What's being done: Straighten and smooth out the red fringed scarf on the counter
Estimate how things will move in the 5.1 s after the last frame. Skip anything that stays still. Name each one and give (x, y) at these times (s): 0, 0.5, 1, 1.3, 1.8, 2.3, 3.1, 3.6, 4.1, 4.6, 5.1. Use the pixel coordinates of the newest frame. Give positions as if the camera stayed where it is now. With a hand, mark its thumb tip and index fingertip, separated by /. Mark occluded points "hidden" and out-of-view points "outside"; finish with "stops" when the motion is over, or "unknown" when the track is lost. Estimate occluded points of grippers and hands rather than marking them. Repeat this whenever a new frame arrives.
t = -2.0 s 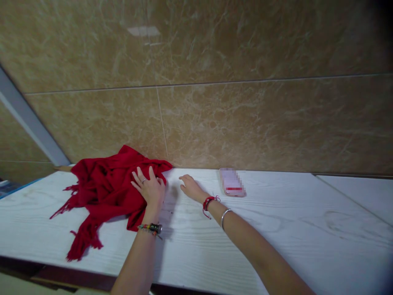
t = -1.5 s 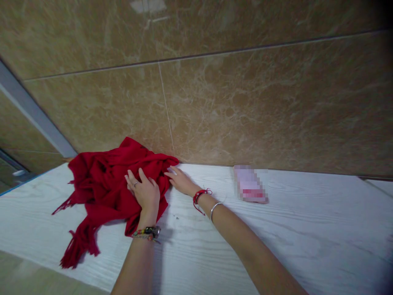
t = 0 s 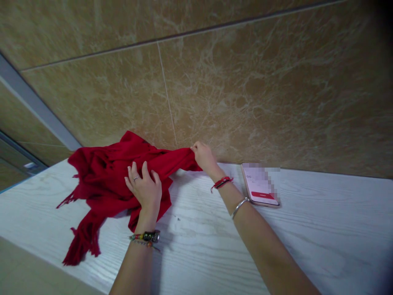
red fringed scarf: (169, 161) (170, 171) (172, 165) (172, 167) (173, 167) (180, 170) (190, 175) (253, 166) (278, 211) (276, 238) (267, 233)
left hand: (154, 172)/(147, 162) (152, 172)/(144, 161) (154, 172)/(148, 161) (152, 172)/(148, 161) (154, 171)/(151, 160) (163, 170)/(159, 158) (164, 173)/(166, 159) (184, 177)/(179, 161) (218, 201)/(222, 189) (291, 225)/(304, 210) (277, 212)/(283, 195)
right hand: (192, 148)/(192, 150) (175, 181)/(170, 178) (196, 151)/(196, 144) (178, 180)/(173, 178) (184, 170)/(180, 170) unknown

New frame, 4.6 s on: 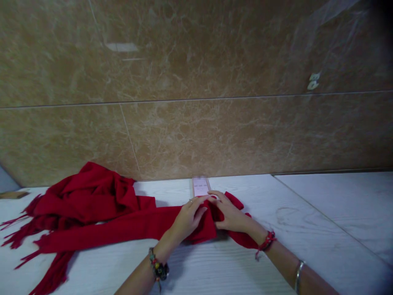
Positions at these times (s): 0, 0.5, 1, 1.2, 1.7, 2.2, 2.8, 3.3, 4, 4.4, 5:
red fringed scarf: (203, 223) (202, 225) (222, 199) (221, 197) (209, 201) (213, 196) (213, 196) (213, 196) (211, 199) (184, 216) (189, 202)
red fringed scarf: (80, 199) (80, 199) (80, 199) (80, 199) (86, 200) (81, 204) (82, 207) (80, 207) stops
left hand: (203, 208)/(208, 198) (199, 204)/(202, 193) (186, 203)/(187, 201) (182, 201)/(180, 203) (152, 206)/(155, 193) (95, 186)/(88, 176) (101, 196)/(89, 187) (98, 197)/(88, 188) (176, 226)/(179, 212) (153, 200)/(160, 192) (144, 188)/(148, 181)
right hand: (212, 224)/(204, 200) (205, 210)/(207, 211) (251, 183)/(250, 181) (235, 188)/(233, 178) (203, 196)/(198, 189) (127, 211)/(136, 183) (111, 216)/(118, 192) (122, 212)/(127, 192) (230, 203)/(222, 192) (198, 219)/(184, 206) (231, 215)/(222, 201)

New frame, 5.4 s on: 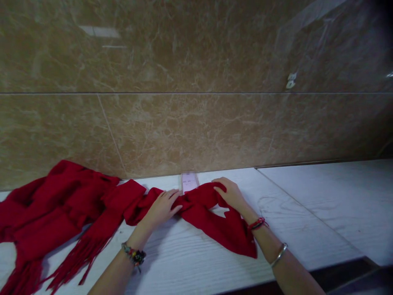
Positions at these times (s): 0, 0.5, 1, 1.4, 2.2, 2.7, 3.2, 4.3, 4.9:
red fringed scarf: (187, 205) (183, 203) (185, 205) (191, 206) (188, 207) (194, 213) (184, 200) (185, 209) (175, 204)
left hand: (179, 202)/(182, 192) (163, 198)/(168, 194) (169, 196)/(176, 189) (181, 206)/(188, 200) (169, 204)/(179, 200) (192, 210)/(195, 207) (157, 189)/(161, 188) (172, 195)/(175, 194) (153, 185)/(156, 184)
right hand: (217, 187)/(212, 184) (224, 190)/(215, 182) (208, 199)/(206, 201) (209, 194)/(211, 195) (210, 195)/(213, 197) (201, 202)/(203, 202) (222, 183)/(223, 184) (189, 195)/(184, 190) (189, 183)/(188, 183)

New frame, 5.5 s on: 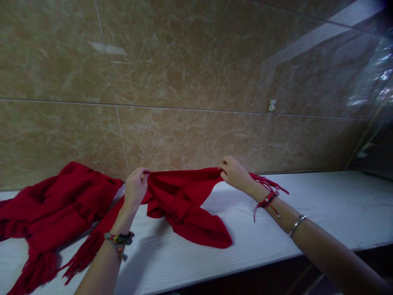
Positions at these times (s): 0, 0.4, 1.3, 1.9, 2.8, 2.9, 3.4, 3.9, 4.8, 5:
red fringed scarf: (178, 197) (183, 205) (165, 202) (161, 204) stops
left hand: (147, 174)/(150, 173) (180, 220)/(185, 204) (200, 194)/(202, 195) (188, 189)/(190, 187) (200, 193)/(201, 196) (201, 193)/(202, 198) (201, 193)/(203, 195) (199, 194)/(201, 196) stops
right hand: (223, 171)/(220, 173) (215, 187)/(213, 188) (209, 188)/(207, 189) (210, 205)/(207, 201) (209, 197)/(206, 188) (208, 198)/(205, 191) (209, 196)/(206, 190) (212, 191)/(211, 188) (209, 192)/(207, 195) (211, 191)/(208, 188)

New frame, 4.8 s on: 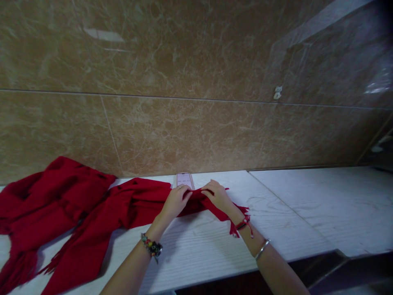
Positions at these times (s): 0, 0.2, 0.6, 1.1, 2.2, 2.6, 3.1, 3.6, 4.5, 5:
red fringed scarf: (146, 205) (147, 206) (146, 205) (146, 208) (146, 218) (145, 220) (149, 223) (161, 223) (170, 220) (170, 224)
left hand: (191, 192)/(193, 194) (190, 191)/(191, 192) (190, 192)/(191, 192) (189, 193)/(190, 193) (191, 193)/(190, 194) (189, 193)/(189, 194) (191, 195)/(190, 196) (189, 196)/(190, 196) (192, 201)/(192, 199) (185, 223)/(187, 220)
right hand: (202, 191)/(200, 193) (204, 189)/(202, 186) (203, 190)/(201, 192) (201, 191)/(199, 192) (204, 190)/(201, 186) (202, 190)/(200, 190) (209, 186)/(205, 186) (211, 186)/(206, 187) (225, 178)/(220, 177) (211, 204)/(201, 201)

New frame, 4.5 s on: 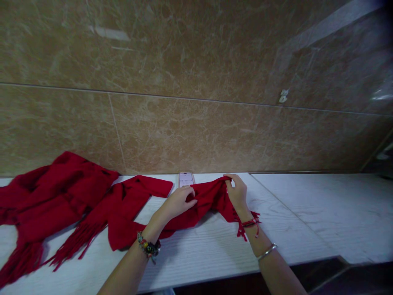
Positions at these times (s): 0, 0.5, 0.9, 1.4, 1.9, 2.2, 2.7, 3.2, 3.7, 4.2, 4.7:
red fringed scarf: (172, 218) (172, 221) (176, 218) (179, 196) (182, 189) (177, 202) (174, 205) stops
left hand: (195, 200)/(194, 198) (187, 221)/(189, 218) (179, 207)/(177, 209) (175, 173)/(176, 175) (161, 149)/(166, 149) (174, 174)/(174, 176) (178, 190)/(177, 192) (182, 194)/(181, 196) (182, 196)/(181, 197) (180, 196)/(180, 198) (179, 194)/(180, 197)
right hand: (228, 179)/(223, 177) (213, 204)/(204, 201) (215, 187)/(214, 189) (223, 174)/(220, 174) (216, 161)/(213, 160) (199, 185)/(197, 170) (192, 186)/(190, 188) (188, 194)/(185, 192) (185, 197)/(182, 191) (186, 197)/(183, 193) (188, 200)/(185, 190)

